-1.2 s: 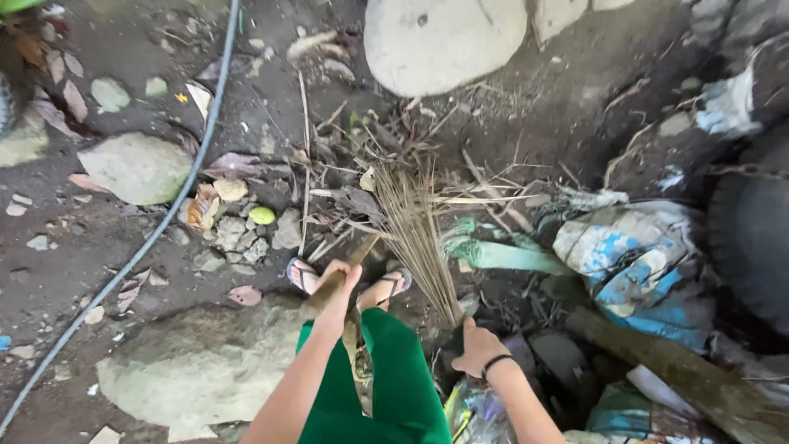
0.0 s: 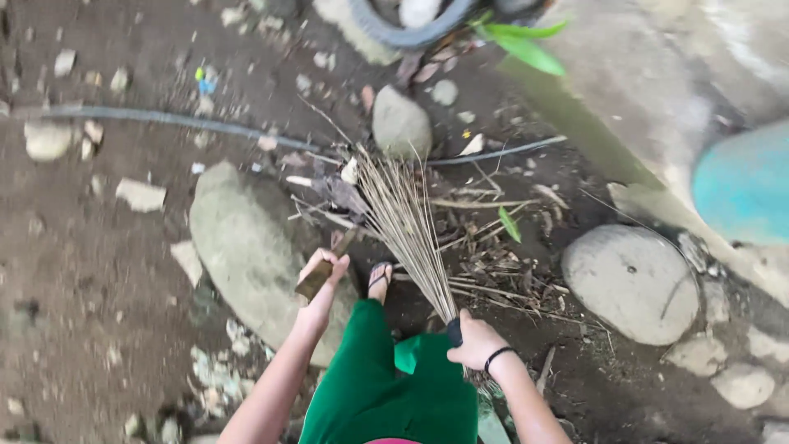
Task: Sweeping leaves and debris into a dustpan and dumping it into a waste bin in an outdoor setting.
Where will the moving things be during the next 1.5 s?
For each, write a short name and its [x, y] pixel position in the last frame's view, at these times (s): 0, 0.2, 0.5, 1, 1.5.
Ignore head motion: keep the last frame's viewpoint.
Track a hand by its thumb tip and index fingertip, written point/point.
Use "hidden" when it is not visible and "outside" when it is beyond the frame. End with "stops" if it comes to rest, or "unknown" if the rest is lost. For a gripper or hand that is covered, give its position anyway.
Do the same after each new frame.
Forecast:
stick broom with black grip: [413, 244] [381, 228] [354, 197] [311, 108] [281, 26]
flat wooden stick: [324, 266] [295, 257] [265, 232] [214, 119] [178, 22]
bunch of dry leaves and twigs: [345, 191] [307, 186] [268, 163] [220, 69] outside
left hand: [346, 260]/[337, 268] [316, 246]/[309, 255] [285, 220]/[277, 229] [232, 102]/[227, 111] [198, 8]/[193, 17]
right hand: [453, 354]/[465, 318] [432, 328]/[441, 294] [409, 286]/[418, 254] [367, 172]/[377, 153] [331, 82]/[343, 67]

